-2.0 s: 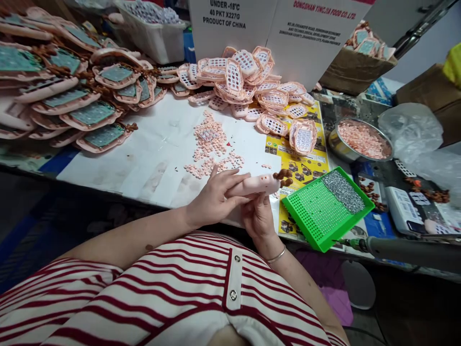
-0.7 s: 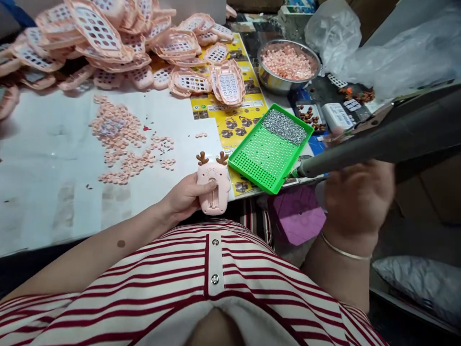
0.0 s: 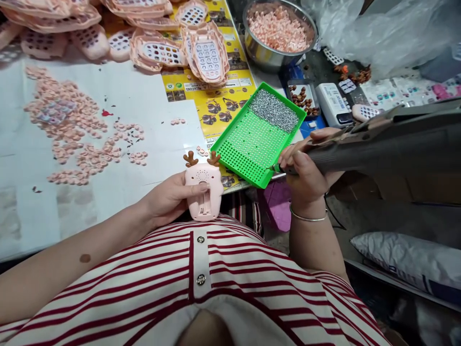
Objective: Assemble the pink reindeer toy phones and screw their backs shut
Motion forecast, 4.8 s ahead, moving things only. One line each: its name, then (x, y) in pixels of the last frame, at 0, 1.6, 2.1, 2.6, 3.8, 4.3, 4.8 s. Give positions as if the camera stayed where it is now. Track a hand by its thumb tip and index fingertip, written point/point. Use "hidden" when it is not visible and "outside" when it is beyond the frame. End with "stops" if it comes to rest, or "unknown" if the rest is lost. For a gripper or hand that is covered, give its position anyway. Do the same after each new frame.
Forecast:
pink reindeer toy phone: (203, 190) (200, 194) (200, 199) (202, 198) (199, 197) (195, 201) (198, 198)
grey electric screwdriver: (375, 149) (306, 153) (327, 180) hidden (299, 156) (301, 175) (383, 145)
left hand: (213, 184)/(213, 179) (212, 188)/(217, 177) (213, 196)/(217, 188) (212, 195)/(214, 184) (214, 194)/(215, 186) (210, 200)/(213, 191) (207, 191)/(211, 175)
right hand: (294, 154)/(312, 135) (202, 172)/(203, 166) (209, 188)/(204, 164) unknown

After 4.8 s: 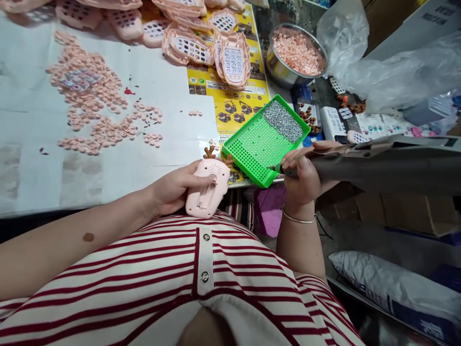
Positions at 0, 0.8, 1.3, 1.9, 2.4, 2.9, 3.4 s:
pink reindeer toy phone: (207, 187) (200, 169) (199, 163) stops
grey electric screwdriver: (375, 163) (369, 153) (336, 189) (317, 189) (355, 171) (358, 156) (314, 183)
left hand: (219, 181)/(221, 168) (205, 160)/(209, 150) (204, 154)/(206, 144) (205, 153)/(206, 145) (204, 155)/(203, 144) (203, 155)/(204, 144) (203, 150)/(204, 140)
right hand: (297, 154)/(304, 142) (291, 152)/(304, 141) (285, 181)/(301, 170) (221, 187)/(228, 177) (293, 164)/(305, 154) (291, 153)/(302, 141) (255, 180)/(274, 156)

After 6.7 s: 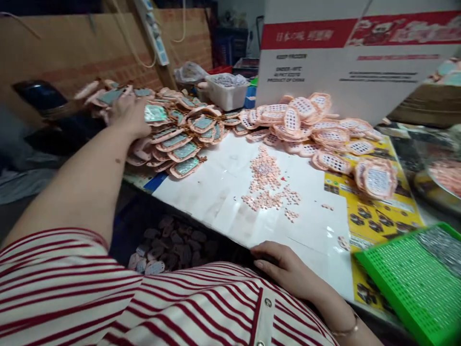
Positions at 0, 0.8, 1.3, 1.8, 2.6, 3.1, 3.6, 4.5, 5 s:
antlered phone back shell with circuit board: hidden (283, 231) (280, 221) (280, 221) (266, 215) (271, 221) (285, 231) (276, 223) (279, 225)
pink keypad front shell: (377, 180) (377, 180) (369, 192) (355, 205) (341, 207) (289, 227) (301, 243) (321, 243) (298, 230)
stack of pink keypad shells: (375, 182) (375, 182) (366, 192) (352, 202) (342, 199) stops
right hand: (254, 261)/(248, 255) (297, 214)/(294, 202) (384, 165)/(397, 171) (346, 182)/(349, 185) (342, 221)/(346, 213) (302, 236)/(286, 228) (312, 252)/(288, 227) (327, 257)/(316, 229) (293, 254)/(296, 218)

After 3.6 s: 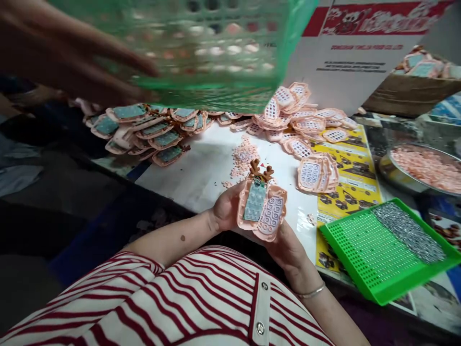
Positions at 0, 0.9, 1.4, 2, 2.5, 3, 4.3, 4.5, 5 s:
antlered phone back shell with circuit board: (254, 202) (251, 199) (253, 200) (263, 203) (267, 207) (264, 207) (261, 219) (265, 220) (273, 221)
pink keypad front shell: (271, 214) (287, 213) (270, 204) (268, 206) (271, 210) (270, 211) (269, 224) (270, 225) (272, 227)
left hand: (248, 181)/(266, 186) (249, 181)/(262, 188) (254, 188)/(261, 182) (266, 203)/(268, 193) (272, 210)/(276, 198) (266, 205)/(271, 198) (261, 208)/(266, 199) (268, 214)/(268, 202) (282, 220)/(279, 206)
right hand: (276, 218)/(261, 202) (288, 221)/(285, 202) (260, 221)/(270, 194) (252, 225)/(267, 194) (253, 228)/(270, 197) (257, 225)/(270, 200) (257, 242)/(253, 215) (259, 232)/(265, 208) (274, 227)/(276, 209)

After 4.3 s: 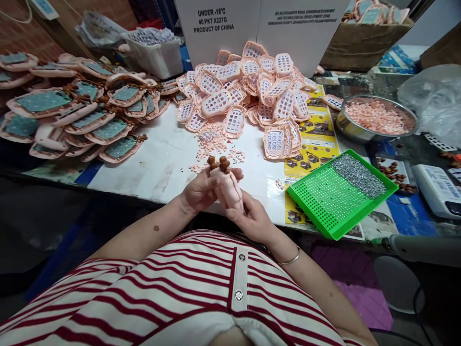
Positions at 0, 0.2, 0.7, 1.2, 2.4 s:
antlered phone back shell with circuit board: (226, 188) (231, 189) (239, 188) (247, 185) (238, 173)
pink keypad front shell: (236, 192) (238, 193) (240, 194) (247, 190) (240, 176)
left hand: (221, 177)/(229, 169) (228, 181)/(232, 171) (243, 184)/(242, 172) (246, 184)/(244, 168) (239, 184)/(244, 162)
right hand: (223, 211)/(221, 187) (227, 202)/(232, 179) (241, 193)/(243, 177) (247, 188)/(251, 175) (229, 186)/(236, 169)

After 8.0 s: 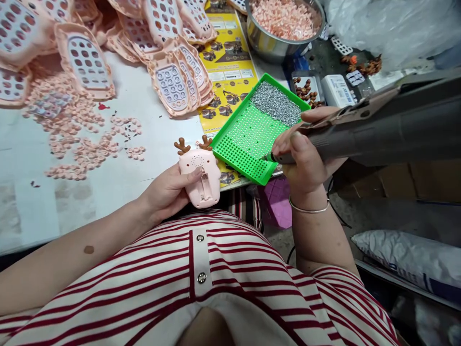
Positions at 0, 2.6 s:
antlered phone back shell with circuit board: (200, 177) (193, 183)
pink keypad front shell: (200, 179) (193, 185)
left hand: (209, 170)/(211, 160) (204, 178)/(210, 164)

